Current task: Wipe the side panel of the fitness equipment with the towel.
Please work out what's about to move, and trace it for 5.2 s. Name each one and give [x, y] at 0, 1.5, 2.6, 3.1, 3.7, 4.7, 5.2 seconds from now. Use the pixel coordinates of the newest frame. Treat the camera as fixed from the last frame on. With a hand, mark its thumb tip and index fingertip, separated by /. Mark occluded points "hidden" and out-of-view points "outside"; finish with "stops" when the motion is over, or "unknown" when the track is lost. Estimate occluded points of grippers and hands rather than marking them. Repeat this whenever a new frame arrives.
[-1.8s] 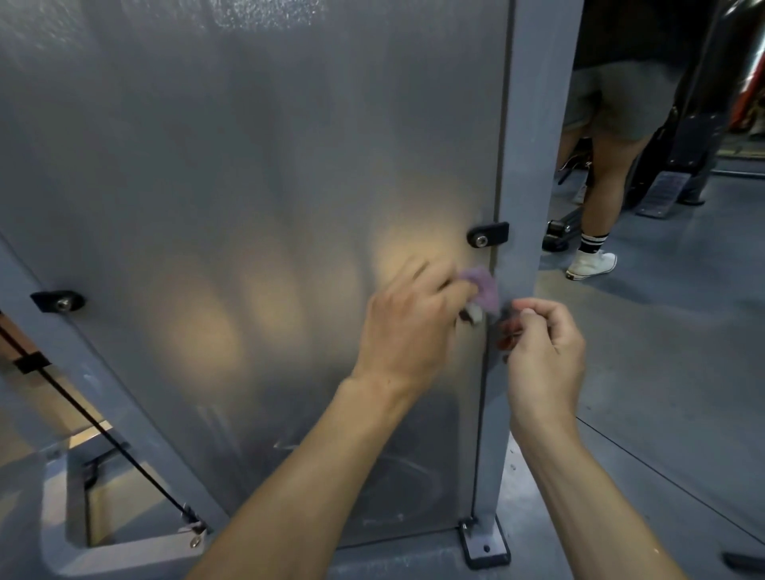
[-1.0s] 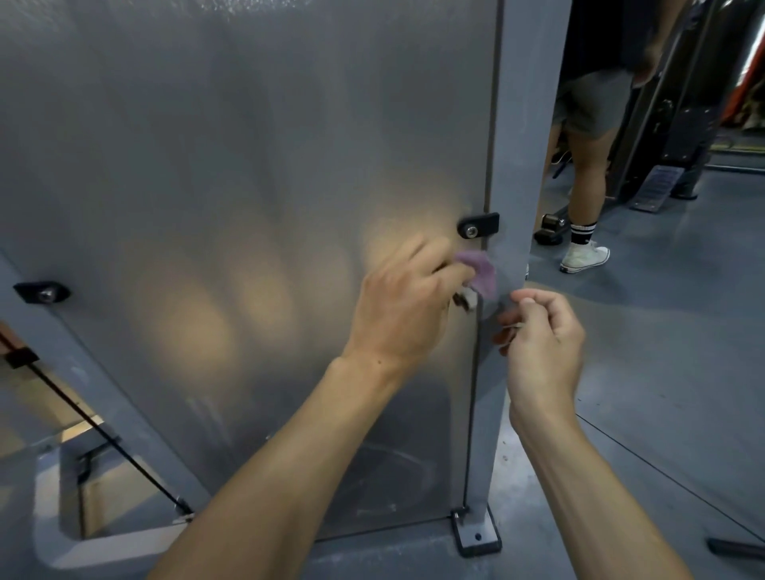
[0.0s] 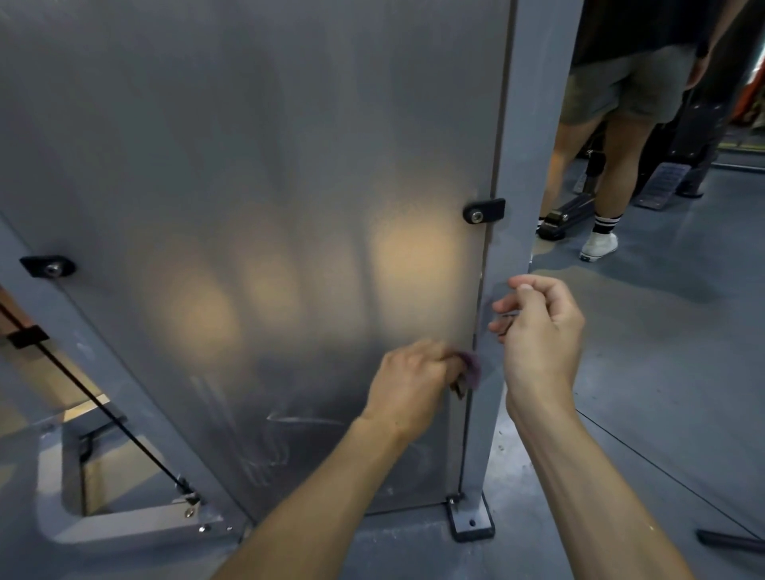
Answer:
small purple towel: [467, 371] [324, 579] [351, 493] [338, 504] [334, 474] [331, 469] [341, 482]
left hand: [450, 389]/[464, 378] [319, 522]/[304, 560] [317, 507]/[308, 511] [339, 553]/[327, 428] [327, 461]/[342, 451] [348, 500]/[330, 479] [328, 474]/[327, 482]
right hand: [525, 291]/[508, 285] outside/[343, 567] [377, 444]/[373, 464] [349, 454]/[333, 462] [347, 429]/[329, 459] [341, 485]/[327, 467] [351, 498]/[338, 475]

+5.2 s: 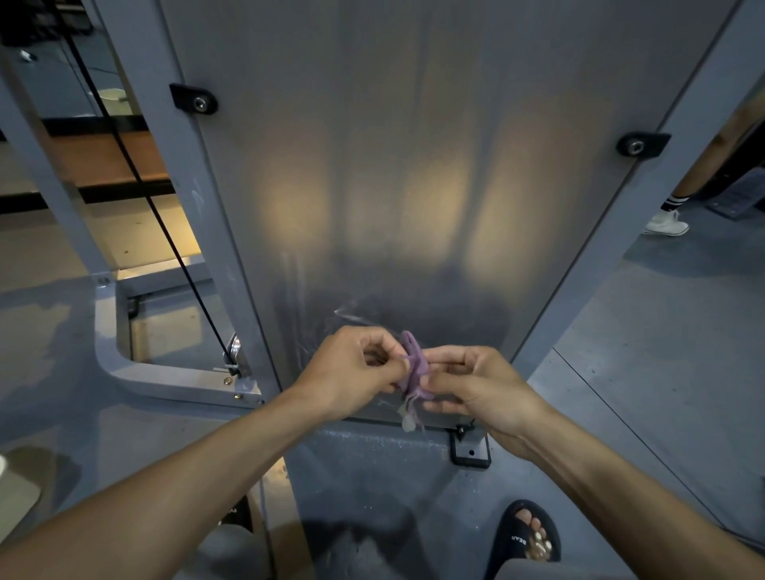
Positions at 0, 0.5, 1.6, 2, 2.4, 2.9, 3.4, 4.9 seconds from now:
small purple towel: [414, 373] [408, 400] [430, 380] [414, 366] [421, 348] [409, 381] [445, 356] [534, 275]
left hand: [401, 365]/[402, 370] [409, 382]/[406, 384] [405, 364]/[406, 376] [401, 318]/[386, 352] [397, 312]/[397, 348] [404, 360]/[382, 361] [447, 396]/[456, 356] [400, 363]/[422, 347]
right hand: [421, 388]/[411, 367] [417, 386]/[418, 358] [468, 358]/[457, 347] [441, 342]/[420, 362] [450, 318]/[448, 339] [424, 355]/[425, 377] [457, 334]/[431, 347] [544, 285]/[545, 285]

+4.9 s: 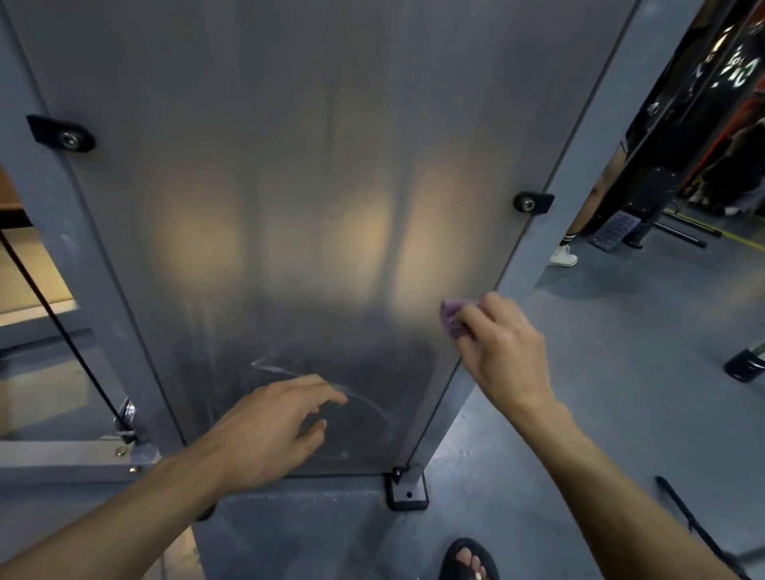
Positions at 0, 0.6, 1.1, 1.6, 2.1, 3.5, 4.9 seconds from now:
small purple towel: [454, 317] [421, 362] [418, 376] [449, 283] [390, 374] [351, 369] [315, 343]
left hand: [325, 420]/[349, 399] [325, 425]/[349, 409] [328, 417]/[350, 402] [326, 408]/[349, 395] [320, 407]/[342, 395] [292, 399]/[317, 386] [270, 396]/[292, 383]
right hand: [464, 326]/[465, 326] [437, 370]/[425, 365] [432, 384]/[423, 383] [466, 300]/[460, 293] [404, 383]/[396, 378] [372, 390]/[362, 376] [336, 371]/[319, 353]

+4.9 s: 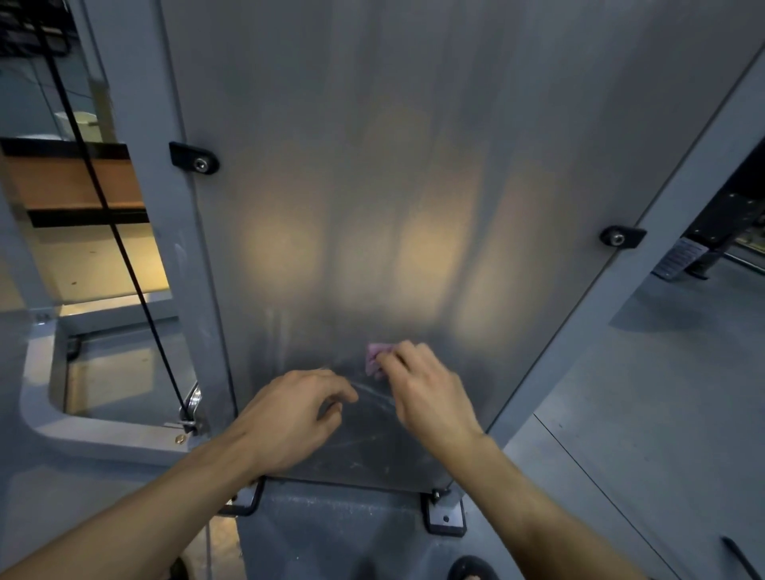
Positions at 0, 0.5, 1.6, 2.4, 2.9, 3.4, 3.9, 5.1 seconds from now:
small purple towel: [378, 358] [404, 280] [330, 366] [309, 352] [293, 354] [293, 280] [274, 316] [241, 352]
left hand: [335, 406]/[355, 396] [325, 398]/[343, 390] [275, 384]/[297, 373] [218, 372]/[234, 345] [202, 368]/[215, 329] [201, 367]/[216, 324] [198, 364]/[213, 322] [179, 367]/[204, 329]
right hand: [396, 387]/[382, 368] [424, 300]/[412, 284] [344, 386]/[338, 375] [320, 360]/[309, 357] [308, 375]/[294, 360] [314, 298]/[298, 282] [288, 325]/[276, 322] [270, 387]/[250, 364]

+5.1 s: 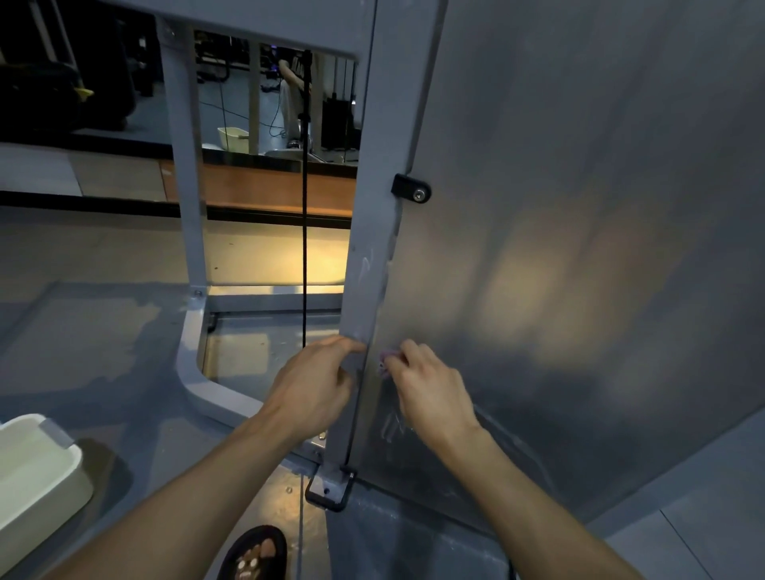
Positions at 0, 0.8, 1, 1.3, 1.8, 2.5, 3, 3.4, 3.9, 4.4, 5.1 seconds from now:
small purple towel: [386, 361] [381, 313] [417, 212] [382, 334] [426, 244] [467, 219] [435, 278] [393, 367] [394, 445] [408, 415] [385, 339]
left hand: [343, 365]/[365, 335] [343, 364]/[368, 339] [337, 363]/[361, 341] [334, 364]/[358, 343] [334, 365]/[358, 350] [343, 365]/[370, 335] [324, 382]/[349, 360] [318, 402]/[345, 381] [397, 426]/[392, 432] [408, 414]/[408, 406] [331, 420]/[350, 417]
right hand: [406, 399]/[395, 374] [398, 331]/[395, 313] [437, 211]/[436, 207] [394, 337]/[393, 331] [441, 232]/[446, 233] [494, 206]/[496, 210] [444, 258]/[457, 270] [412, 382]/[411, 372] [407, 436]/[395, 426] [410, 413]/[403, 403] [397, 344]/[403, 340]

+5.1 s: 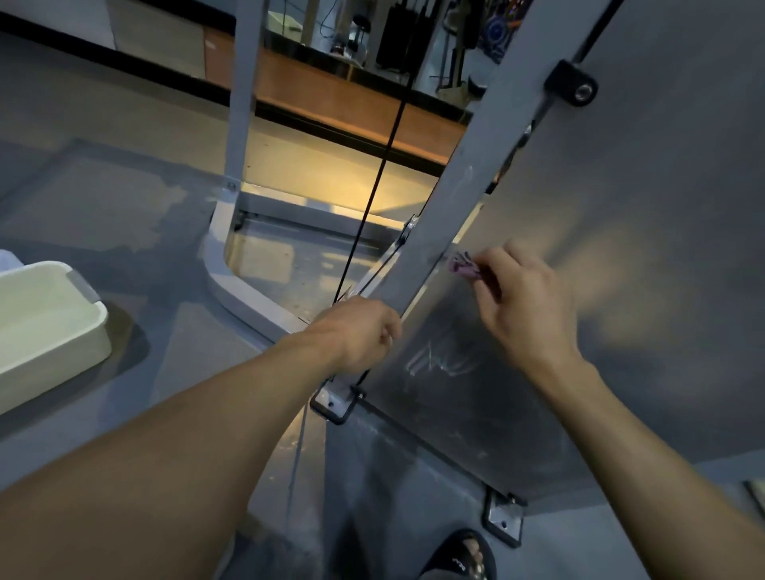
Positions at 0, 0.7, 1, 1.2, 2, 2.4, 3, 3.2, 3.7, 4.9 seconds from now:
small purple towel: [465, 265] [455, 268] [416, 329] [443, 282] [446, 258] [441, 273] [479, 268] [473, 294] [478, 290] [487, 324]
left hand: [381, 336]/[398, 338] [362, 333]/[378, 336] [358, 336]/[376, 340] [358, 338]/[378, 343] [363, 343]/[389, 335] [372, 340]/[397, 337] [377, 342]/[403, 340] [381, 344]/[406, 339] [385, 349]/[412, 343] [393, 348]/[427, 339]
right hand: [478, 273]/[484, 271] [474, 267]/[488, 274] [427, 319]/[437, 329] [459, 281]/[470, 288] [463, 266]/[472, 268] [458, 284]/[466, 282] [491, 264]/[511, 277] [492, 299]/[505, 303] [502, 297]/[511, 303] [514, 334]/[517, 335]

